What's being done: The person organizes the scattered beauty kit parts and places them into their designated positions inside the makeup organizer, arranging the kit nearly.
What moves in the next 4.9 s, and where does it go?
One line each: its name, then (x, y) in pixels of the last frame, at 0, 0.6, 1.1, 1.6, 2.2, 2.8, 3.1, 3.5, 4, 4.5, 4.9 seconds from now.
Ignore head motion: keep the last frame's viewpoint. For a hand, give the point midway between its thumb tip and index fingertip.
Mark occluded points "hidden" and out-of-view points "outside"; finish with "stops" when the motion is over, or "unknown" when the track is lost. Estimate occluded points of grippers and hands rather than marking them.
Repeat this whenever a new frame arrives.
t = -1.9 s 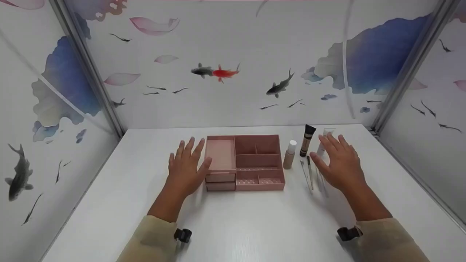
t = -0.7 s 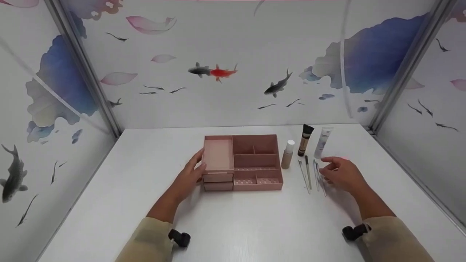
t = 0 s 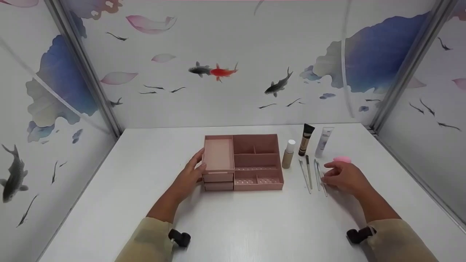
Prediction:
thin white makeup brush: (322, 180) (323, 180) (323, 179) (324, 175) (323, 166) (316, 162) (306, 160) (292, 157) (267, 155) (245, 153) (229, 148)
right hand: (325, 174) (325, 178) (325, 178) (326, 173) (324, 165) (316, 161) (306, 159) (293, 156) (269, 153) (248, 153) (232, 147)

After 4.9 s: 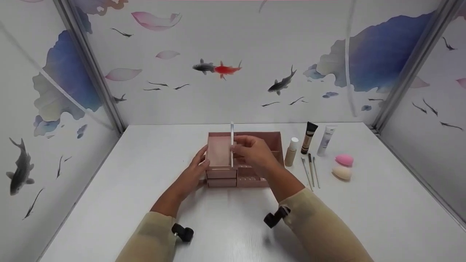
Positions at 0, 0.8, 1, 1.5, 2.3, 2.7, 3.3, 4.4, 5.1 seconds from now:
thin white makeup brush: (232, 145) (218, 147) (216, 149) (211, 151) stops
right hand: (236, 144) (221, 146) (221, 146) (227, 140) (258, 146) (278, 146) (314, 148) (319, 161) (318, 169)

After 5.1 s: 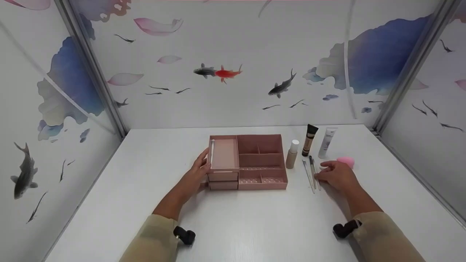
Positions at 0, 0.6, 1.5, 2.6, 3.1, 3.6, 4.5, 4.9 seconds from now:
thin white makeup brush: (317, 175) (317, 175) (317, 169) (304, 161) (288, 160) (264, 156) (229, 147) (223, 148)
right hand: (319, 172) (318, 173) (320, 163) (306, 155) (291, 158) (266, 152) (234, 142) (228, 144)

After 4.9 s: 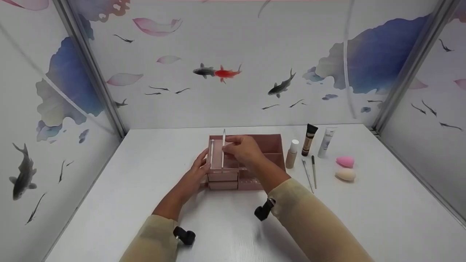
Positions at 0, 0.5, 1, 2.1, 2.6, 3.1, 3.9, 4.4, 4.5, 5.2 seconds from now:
thin white makeup brush: (223, 148) (222, 149) (213, 155) stops
right hand: (228, 144) (226, 145) (227, 146) (266, 149) (286, 150) (308, 151) (315, 162) (316, 168) stops

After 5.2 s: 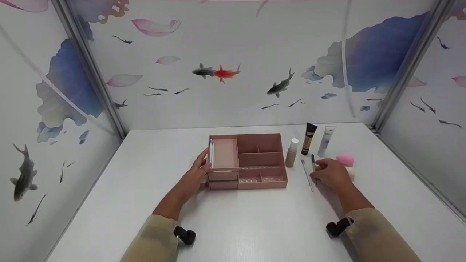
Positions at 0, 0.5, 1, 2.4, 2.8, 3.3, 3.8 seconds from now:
beige makeup brush with dark tip: (315, 170) (315, 170) (312, 163) (287, 155) (273, 157) (254, 148) (235, 146)
right hand: (315, 169) (317, 166) (315, 163) (289, 156) (275, 158) (257, 147) (238, 145)

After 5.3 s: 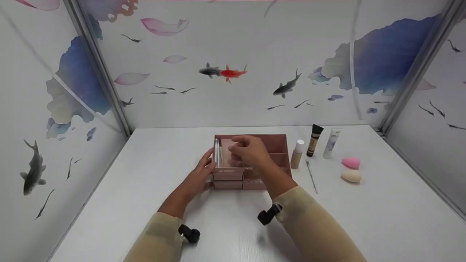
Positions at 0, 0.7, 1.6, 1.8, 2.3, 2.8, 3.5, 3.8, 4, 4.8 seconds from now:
right hand: (235, 144) (266, 147) (307, 149) (310, 150) (313, 157) (314, 162) (314, 170) (312, 173) (312, 173) (317, 170)

